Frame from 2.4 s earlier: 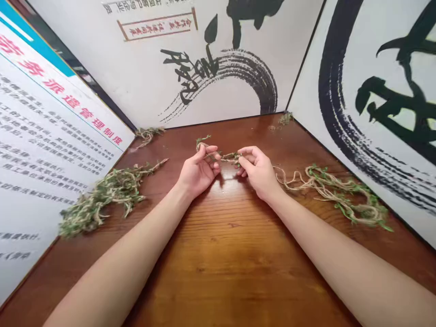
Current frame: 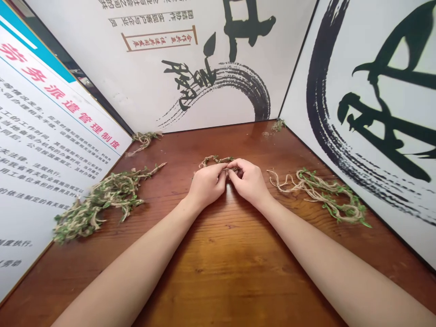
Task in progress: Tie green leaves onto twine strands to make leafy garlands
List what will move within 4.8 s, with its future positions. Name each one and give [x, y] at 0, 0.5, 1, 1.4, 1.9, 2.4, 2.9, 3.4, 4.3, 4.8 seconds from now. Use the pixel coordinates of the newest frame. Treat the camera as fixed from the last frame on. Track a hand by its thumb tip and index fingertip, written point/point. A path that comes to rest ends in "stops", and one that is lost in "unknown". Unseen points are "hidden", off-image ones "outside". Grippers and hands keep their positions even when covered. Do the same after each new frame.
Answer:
left hand: [225, 172]/[230, 167] [225, 170]/[223, 177] [221, 167]/[221, 179] [225, 163]/[228, 169] [224, 163]/[229, 167] [227, 169]/[221, 169] [216, 172]/[224, 171] [223, 169]/[227, 170] [222, 167]/[225, 171] [220, 165]/[220, 165]
right hand: [230, 171]/[227, 171] [231, 173]/[217, 159] [228, 163]/[231, 165] [230, 170]/[225, 167] [229, 167]/[223, 165] [225, 163]/[225, 170] [227, 163]/[227, 169] [228, 169]/[225, 176] [226, 166]/[223, 167] [225, 165]/[224, 168]

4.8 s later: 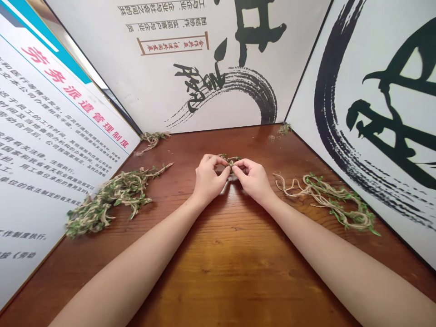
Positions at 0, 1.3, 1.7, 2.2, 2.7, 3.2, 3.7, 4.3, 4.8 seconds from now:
short leafy twine garland: [230, 162] [230, 162] [233, 162] [233, 163] [226, 161] [225, 161] [222, 159] [219, 160] [217, 161]
left hand: [228, 167]/[227, 167] [230, 172]/[227, 172] [232, 173]/[233, 172] [237, 175]/[234, 176] [220, 156]/[221, 160] [223, 155]/[218, 161] [214, 153]/[214, 160] [206, 152]/[208, 160] [201, 153]/[202, 160]

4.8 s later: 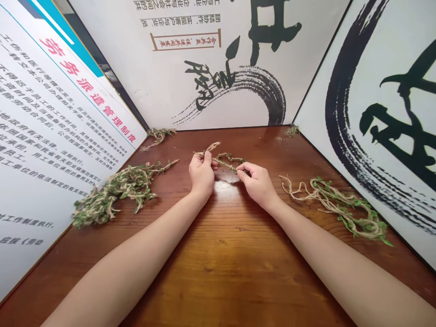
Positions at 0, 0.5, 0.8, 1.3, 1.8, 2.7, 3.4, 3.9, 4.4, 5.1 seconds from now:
short leafy twine garland: [223, 160] [226, 160] [233, 158] [232, 161] [235, 161] stops
left hand: [208, 151]/[209, 157] [211, 151]/[213, 157] [228, 155]/[226, 160] [233, 159]/[229, 161] [225, 168]/[219, 147] [236, 171]/[241, 165] [233, 162]/[234, 175] [240, 169]/[242, 169] [240, 173]/[243, 173] [239, 164]/[231, 160]
right hand: [239, 172]/[236, 177] [243, 171]/[238, 174] [253, 166]/[246, 160] [237, 171]/[234, 162] [239, 172]/[234, 172] [247, 167]/[244, 158] [240, 166]/[240, 170] [241, 170]/[236, 169] [239, 166]/[238, 173] [238, 167]/[237, 171]

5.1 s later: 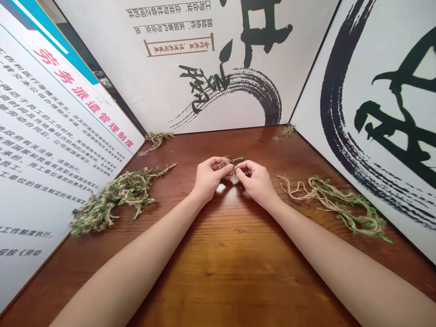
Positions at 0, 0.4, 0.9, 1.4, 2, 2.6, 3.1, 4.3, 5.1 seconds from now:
left hand: [236, 166]/[229, 162] [234, 164]/[216, 157] [239, 170]/[229, 164] [237, 169]/[230, 163] [240, 168]/[243, 172] [235, 165]/[237, 171] [241, 165]/[235, 170] [241, 170]/[241, 174] [239, 167]/[226, 173]

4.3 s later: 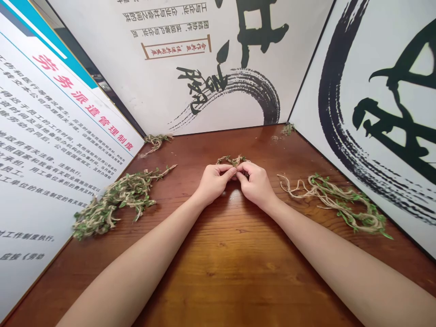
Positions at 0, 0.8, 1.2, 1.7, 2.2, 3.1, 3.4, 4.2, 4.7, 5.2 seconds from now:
left hand: [240, 169]/[240, 174] [238, 167]/[226, 173] [234, 165]/[234, 168] [231, 166]/[233, 165] [241, 173]/[240, 164] [239, 171]/[239, 170] [233, 172]/[238, 170] [243, 176]/[240, 168] [241, 173]/[244, 178] [238, 172]/[240, 175]
right hand: [238, 173]/[234, 177] [234, 173]/[234, 177] [234, 173]/[233, 177] [238, 170]/[237, 175] [246, 166]/[245, 169] [247, 164]/[246, 166] [246, 165]/[245, 168] [246, 163]/[246, 167] [247, 164]/[248, 167] [241, 170]/[237, 172]

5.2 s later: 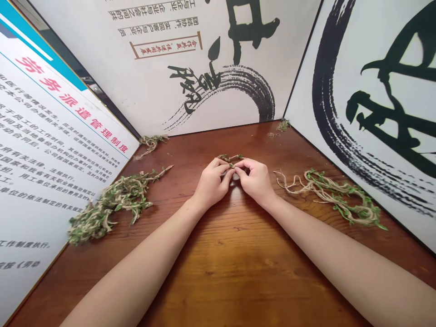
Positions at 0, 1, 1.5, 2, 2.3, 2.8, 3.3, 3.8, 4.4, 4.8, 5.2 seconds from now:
left hand: [232, 170]/[235, 173] [229, 168]/[230, 171] [228, 167]/[228, 170] [234, 171]/[235, 160] [230, 167]/[234, 170] [232, 169]/[223, 152] [234, 166]/[232, 168] [232, 166]/[228, 166] [230, 164]/[213, 159] [232, 164]/[220, 164] [232, 164]/[223, 161]
right hand: [236, 168]/[232, 171] [231, 168]/[231, 172] [232, 166]/[233, 171] [233, 162]/[235, 165] [234, 164]/[234, 163] [234, 166]/[238, 159] [233, 170]/[231, 162] [232, 163]/[232, 168] stops

